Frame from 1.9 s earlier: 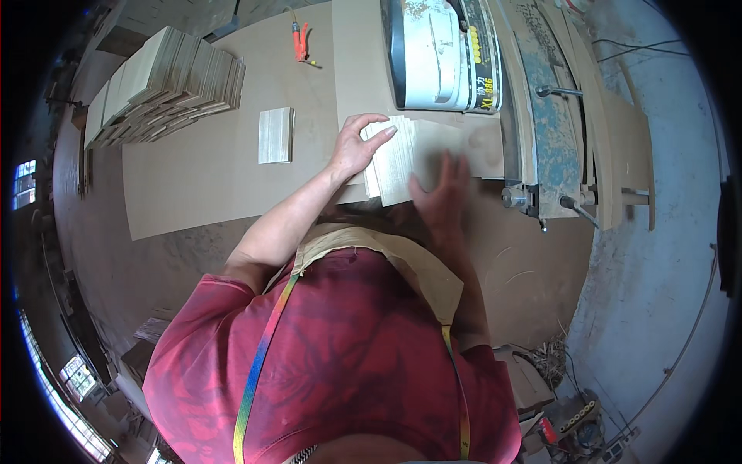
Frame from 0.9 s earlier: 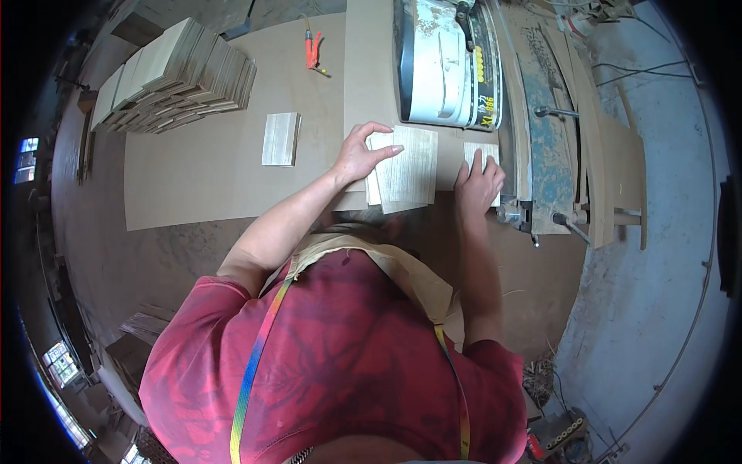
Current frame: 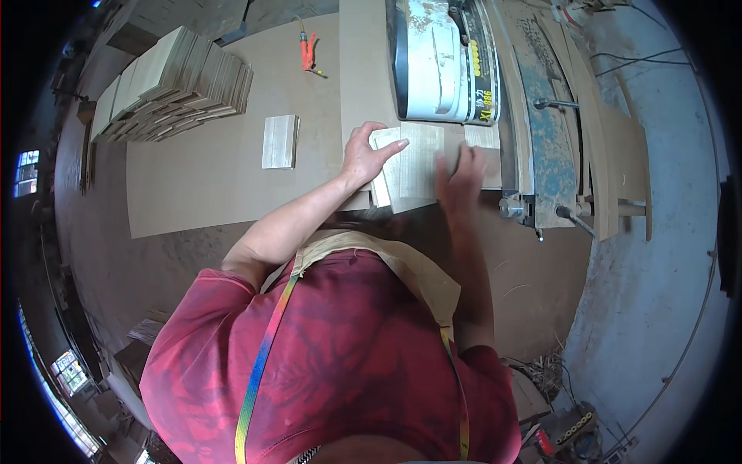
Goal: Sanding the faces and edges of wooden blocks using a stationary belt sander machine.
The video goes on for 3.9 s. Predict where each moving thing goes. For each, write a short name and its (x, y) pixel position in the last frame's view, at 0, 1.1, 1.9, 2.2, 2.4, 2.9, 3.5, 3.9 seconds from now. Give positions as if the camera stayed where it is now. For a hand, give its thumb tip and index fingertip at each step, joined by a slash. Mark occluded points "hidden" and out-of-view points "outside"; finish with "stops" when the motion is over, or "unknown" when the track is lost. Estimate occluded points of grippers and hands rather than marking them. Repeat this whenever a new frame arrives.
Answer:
stack of thin wooden boards: (406, 165) (440, 166) (416, 167) (410, 166) (412, 168) (416, 168) (409, 168) (410, 169)
thin pale wooden board: hidden (462, 160) (491, 157) (489, 136) hidden hidden hidden hidden
thin pale wooden board: hidden hidden hidden (432, 161) (458, 171) (490, 149) hidden hidden
thin pale wooden board: hidden hidden hidden hidden hidden hidden (444, 181) (485, 173)
left hand: (402, 142)/(385, 127) (446, 136)/(443, 127) (404, 149)/(406, 130) (405, 149)/(407, 129) (404, 149)/(406, 129) (408, 150)/(407, 134) (405, 150)/(400, 133) (402, 153)/(399, 135)
right hand: (442, 155)/(466, 141) (445, 187)/(471, 160) (473, 163)/(488, 150) (415, 177)/(436, 156) (441, 192)/(465, 176) (457, 147)/(475, 134) (435, 188)/(456, 169) (471, 177)/(485, 165)

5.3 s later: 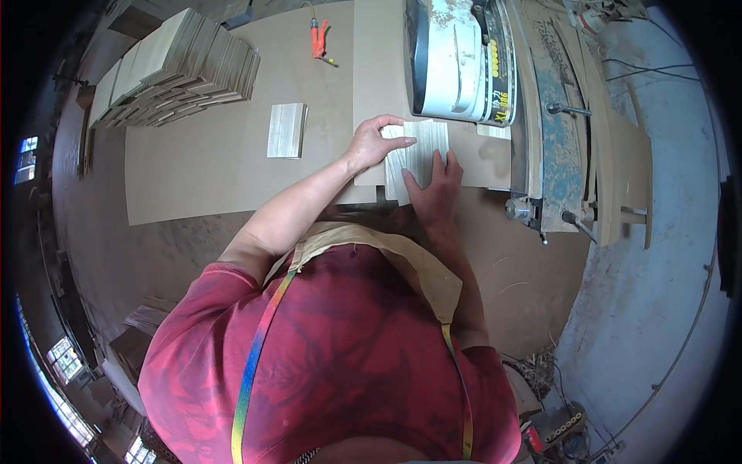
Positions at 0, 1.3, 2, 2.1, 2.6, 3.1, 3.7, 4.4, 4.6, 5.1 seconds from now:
thin pale wooden board: (427, 155) (491, 156) hidden hidden hidden hidden hidden hidden hidden hidden
thin pale wooden board: hidden hidden (424, 159) (458, 160) (488, 143) hidden hidden hidden hidden hidden
thin pale wooden board: hidden hidden hidden hidden (417, 166) (486, 161) (497, 134) hidden hidden hidden
thin pale wooden board: hidden hidden hidden hidden hidden hidden (435, 158) (493, 136) (493, 136) hidden
thin pale wooden board: hidden hidden hidden hidden hidden hidden hidden (428, 155) (454, 172) (494, 139)
left hand: (405, 144)/(404, 124) (391, 155)/(399, 138) (397, 136)/(404, 123) (394, 147)/(402, 129) (398, 146)/(395, 130) (406, 150)/(407, 130) (412, 148)/(411, 132) (404, 144)/(400, 131) (397, 146)/(394, 136) (399, 142)/(396, 133)
right hand: (408, 174)/(433, 154) (469, 154)/(488, 142) (407, 176)/(429, 157) (439, 176)/(461, 160) (445, 148)/(465, 132) (467, 174)/(491, 157) (425, 177)/(445, 158) (416, 170)/(436, 152) (439, 189)/(454, 174) (434, 155)/(455, 136)

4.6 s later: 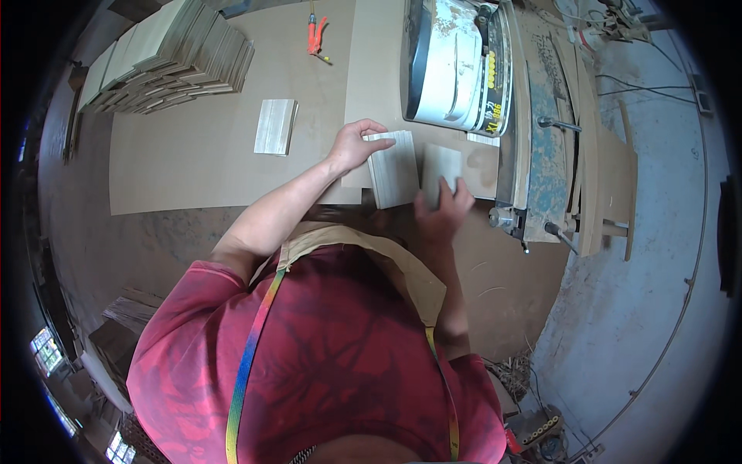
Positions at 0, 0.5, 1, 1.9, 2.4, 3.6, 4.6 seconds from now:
stack of thin wooden boards: (393, 169) (394, 170) (395, 168) (424, 169) (441, 169) (410, 168) (409, 162)
thin pale wooden board: (441, 176) (483, 147) hidden hidden hidden hidden hidden
thin pale wooden board: hidden (410, 159) (477, 169) hidden hidden hidden hidden
left hand: (387, 146)/(384, 135) (388, 142)/(386, 133) (382, 151)/(383, 142) (412, 151)/(410, 142) (433, 153)/(428, 143) (402, 155)/(407, 142) (389, 143)/(393, 133)
right hand: (424, 192)/(440, 178) (422, 158)/(445, 141) (460, 177)/(477, 167) (486, 159)/(495, 152) (490, 162)/(500, 154) (474, 184)/(491, 175) (474, 169)/(491, 161)

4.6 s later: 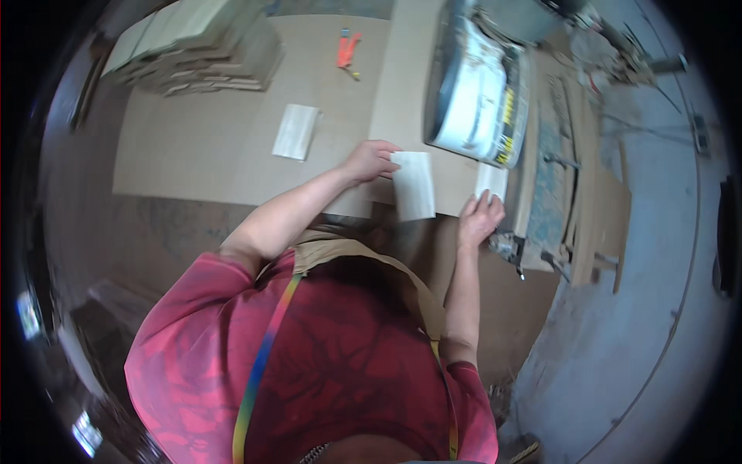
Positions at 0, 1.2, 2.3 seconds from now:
thin pale wooden board: hidden (423, 194) (505, 195)
left hand: (396, 164)/(400, 154) (413, 167)/(410, 169) (366, 160)/(366, 162)
right hand: (473, 197)/(491, 191) (431, 199)/(446, 184) (493, 192)/(506, 187)

